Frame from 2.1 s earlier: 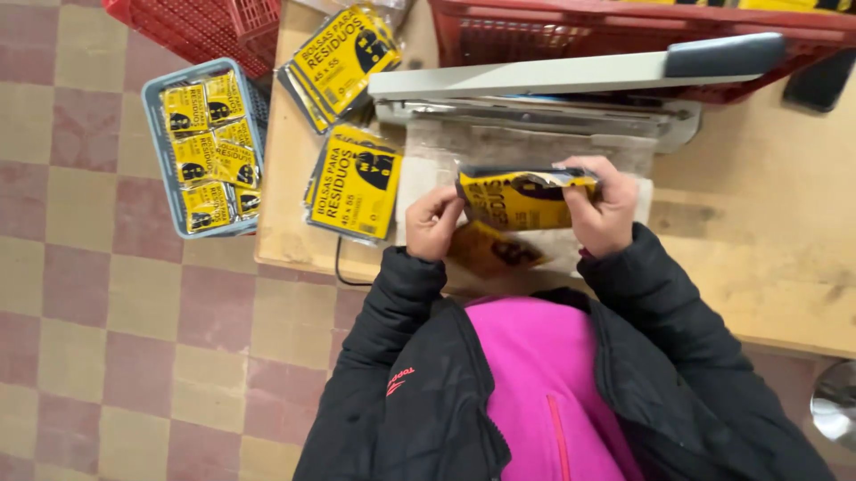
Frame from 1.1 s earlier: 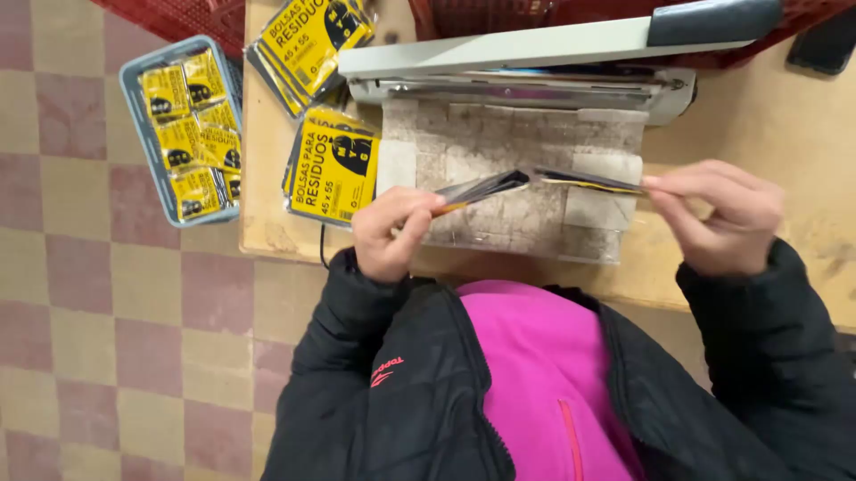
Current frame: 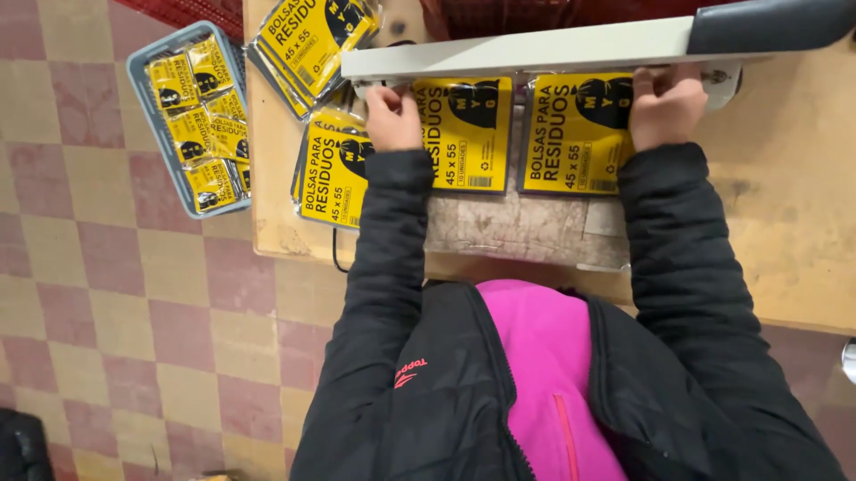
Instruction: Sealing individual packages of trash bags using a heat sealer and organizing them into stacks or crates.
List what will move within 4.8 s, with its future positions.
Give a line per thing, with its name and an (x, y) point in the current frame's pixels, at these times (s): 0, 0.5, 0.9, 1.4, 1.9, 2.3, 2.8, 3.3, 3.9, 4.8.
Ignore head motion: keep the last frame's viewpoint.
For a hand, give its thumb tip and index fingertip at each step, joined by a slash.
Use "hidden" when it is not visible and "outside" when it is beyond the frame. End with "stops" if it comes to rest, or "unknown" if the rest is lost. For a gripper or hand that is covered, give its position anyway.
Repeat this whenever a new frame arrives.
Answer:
heat sealer lever arm: (575, 47) (575, 47) (575, 47) (575, 47) (575, 47) (543, 73) (528, 85) (534, 100) stops
yellow trash bag package: (457, 136) (461, 140) (461, 137) (460, 132) (455, 135) (452, 141) (450, 147) (454, 155) stops
yellow trash bag package: (578, 134) (582, 139) (583, 134) (581, 135) (576, 140) (568, 148) (568, 154) stops
left hand: (411, 98)/(394, 103) (501, 194)/(486, 135) (489, 145)/(458, 84) (521, 163)/(509, 97) (553, 198)/(563, 133) (552, 196)/(564, 147) (552, 205)/(565, 159) (531, 252)/(540, 223) (431, 219)/(424, 240) (430, 174)/(403, 171)
right hand: (642, 74)/(663, 56) (582, 169)/(609, 121) (538, 162)/(550, 100) (545, 157)/(575, 97) (635, 122)/(647, 123) (595, 58)/(621, 46) (587, 78)/(613, 52) (590, 98)/(616, 74) (604, 99)/(621, 82) (594, 89)/(619, 69)

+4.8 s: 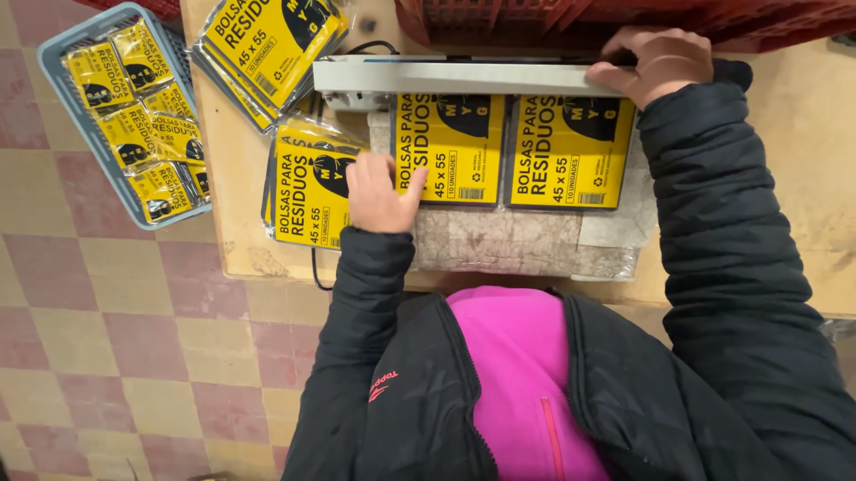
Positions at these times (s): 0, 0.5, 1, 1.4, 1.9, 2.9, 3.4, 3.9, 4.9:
heat sealer lever arm: (527, 79) (532, 73) (555, 98) (598, 113) stops
yellow trash bag package: (449, 148) (454, 144) (453, 137) (459, 159) (496, 172) hidden hidden hidden hidden
yellow trash bag package: (570, 151) (570, 151) (570, 151) (571, 136) (631, 233) (728, 205) (713, 198) (732, 243) (732, 243)
yellow trash bag package: (318, 191) (318, 191) (318, 191) (318, 191) (318, 191) (318, 191) (318, 191) (382, 180) (465, 246)
left hand: (423, 171)/(393, 170) (448, 147)/(391, 131) (436, 132)/(402, 120) (434, 157)/(418, 134) (467, 175)/(460, 149) (460, 184)/(460, 175) (430, 202)/(426, 192) (361, 161)/(323, 149) (399, 201)/(399, 186)
right hand: (590, 73)/(615, 50) (591, 67)/(613, 43) (657, 48)/(653, 51) (590, 126)/(646, 94) (647, 193)/(657, 155) (730, 174)/(740, 152) (734, 170)/(749, 168) unknown

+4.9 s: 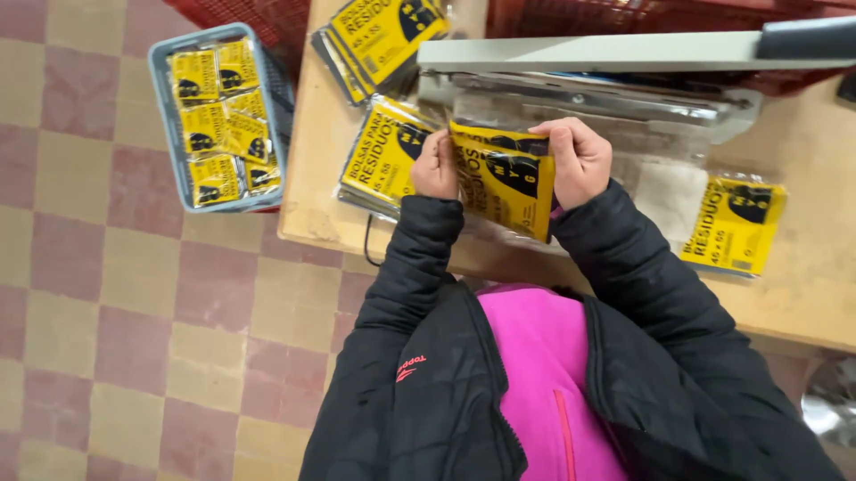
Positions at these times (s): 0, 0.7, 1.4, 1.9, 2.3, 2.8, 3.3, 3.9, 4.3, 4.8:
heat sealer lever arm: (649, 52) (649, 52) (649, 52) (649, 52) (649, 52) (618, 57) (572, 89) (566, 96) (569, 101) (576, 98)
yellow trash bag package: (503, 180) (527, 195) (498, 135) (488, 135) (487, 135) (494, 131) (487, 144) (502, 146) stops
yellow trash bag package: hidden (671, 157) (608, 139) (607, 136) (622, 119) (618, 128) (611, 140) (616, 134) stops
yellow trash bag package: (388, 154) (388, 154) (388, 154) (388, 154) (388, 154) (388, 154) (388, 154) (388, 154) (386, 170) (387, 171)
left hand: (449, 141)/(450, 132) (497, 160)/(498, 154) (462, 91)/(454, 92) (454, 86)/(444, 83) (452, 89)/(439, 81) (574, 204)/(583, 156) (560, 200)/(577, 167) (443, 163)/(437, 146) (377, 137)/(344, 115) (373, 151)/(354, 137)
right hand: (557, 128)/(538, 134) (722, 146)/(720, 135) (660, 86)/(661, 83) (615, 130)/(645, 105) (570, 167)/(583, 114) (644, 53)/(665, 49) (621, 89)/(635, 77) (638, 109)/(651, 96) (640, 112)/(646, 101) (648, 107)/(651, 96)

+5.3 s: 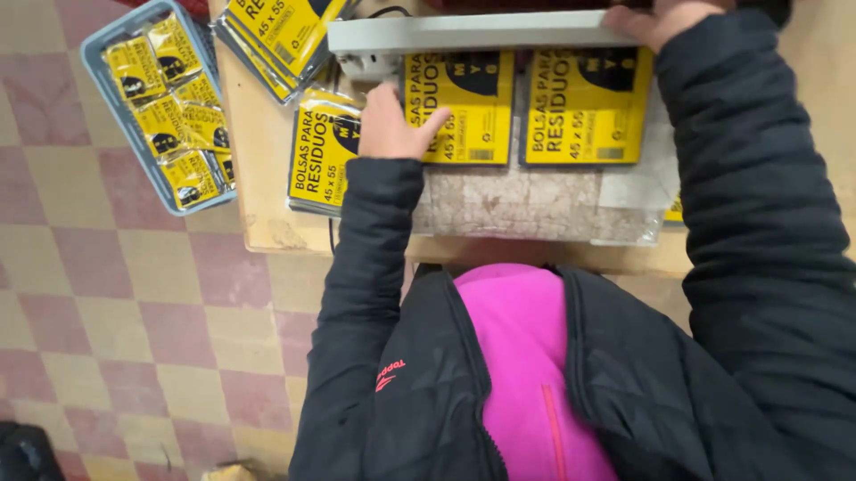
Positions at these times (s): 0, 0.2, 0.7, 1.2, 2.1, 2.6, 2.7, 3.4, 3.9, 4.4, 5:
heat sealer lever arm: (548, 28) (558, 31) (569, 3) stops
yellow trash bag package: (459, 108) (462, 107) (482, 99) (563, 133) hidden hidden hidden hidden hidden hidden hidden
yellow trash bag package: (584, 107) (584, 107) (589, 95) (650, 167) (694, 154) (749, 167) stops
yellow trash bag package: (328, 154) (328, 154) (328, 154) (328, 154) (328, 154) (384, 150) (378, 154) (343, 153) (450, 180) (460, 111) (450, 100)
yellow trash bag package: hidden hidden hidden hidden hidden hidden hidden hidden hidden (584, 112) (572, 91)
left hand: (440, 112)/(392, 91) (459, 111)/(406, 87) (452, 91)/(431, 80) (543, 135)/(537, 118) (551, 171)/(552, 154) (368, 151)/(324, 132) (362, 146)/(318, 129) (324, 161)/(308, 149) (402, 167)/(400, 148) (412, 65)/(406, 70) (391, 43)/(384, 49)
right hand: (615, 14)/(620, 9) outside (604, 96)/(645, 64) (693, 148)/(700, 106) (737, 147)/(757, 139) (620, 165)/(631, 151) (479, 201)/(475, 173) (373, 192)/(376, 161) (530, 138)/(518, 142) (645, 43)/(644, 39) outside

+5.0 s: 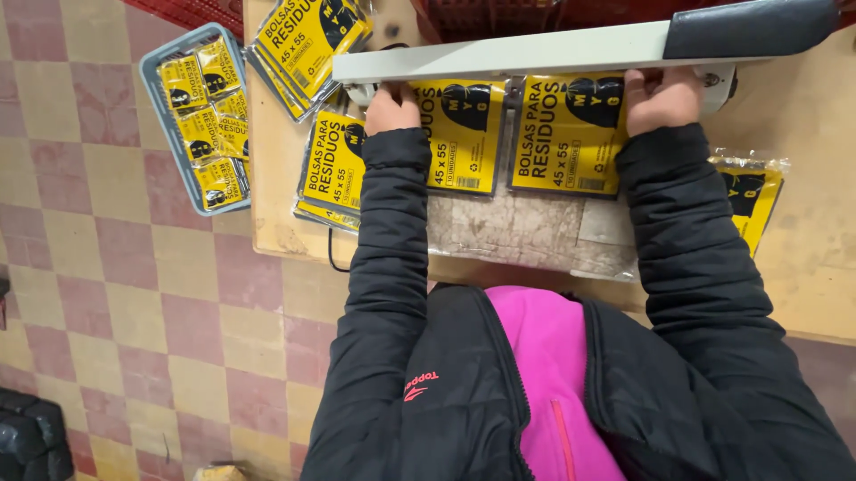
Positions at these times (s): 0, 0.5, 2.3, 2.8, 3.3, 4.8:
heat sealer lever arm: (568, 48) (568, 48) hidden hidden (560, 57) (600, 40)
yellow trash bag package: (455, 135) (453, 139) (441, 141) (460, 134) (471, 124) (506, 179)
yellow trash bag package: (571, 134) (571, 138) (562, 139) (562, 139) (562, 139) (645, 102)
left hand: (405, 81)/(399, 84) (400, 99)/(384, 92) (496, 150)/(465, 108) (477, 151)/(468, 111) (493, 129)/(465, 91) (476, 156)/(459, 139)
right hand: (652, 56)/(654, 40) (561, 161)/(565, 119) unknown

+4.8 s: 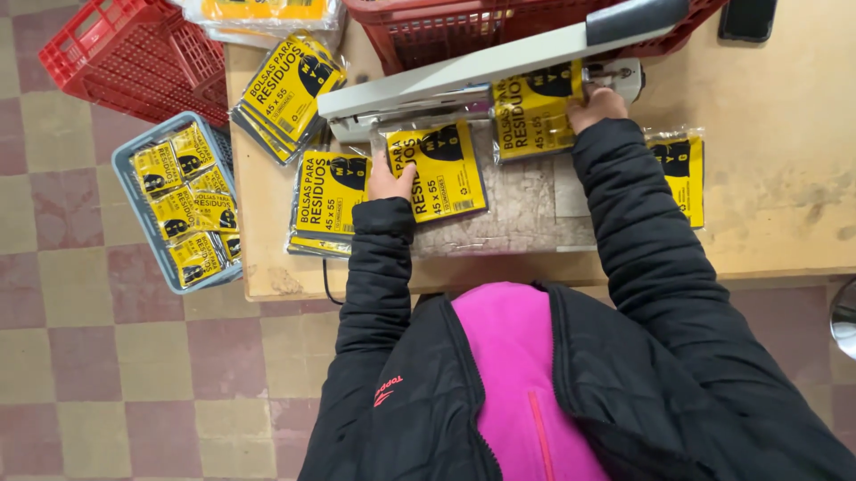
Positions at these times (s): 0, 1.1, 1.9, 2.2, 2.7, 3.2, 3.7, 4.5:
yellow trash bag package: (539, 110) (623, 182) (646, 187) stops
yellow trash bag package: (332, 192) (332, 192) (326, 187) (341, 192) (333, 174) (393, 205) (432, 171) (417, 151)
yellow trash bag package: hidden hidden hidden hidden hidden hidden (515, 163) (520, 144)
left hand: (411, 165)/(395, 153) (589, 136)/(584, 128) (303, 189)/(279, 187) (318, 188)/(285, 182) (313, 180)/(290, 159) (330, 191)/(335, 176) (388, 127)/(388, 128) (366, 111)/(353, 122)
right hand: (573, 103)/(585, 88) (649, 190)/(655, 170) (670, 171)/(660, 163) (454, 206)/(458, 187) (396, 203)/(395, 190) (436, 178)/(429, 172) (555, 126)/(557, 121) (562, 79)/(568, 69)

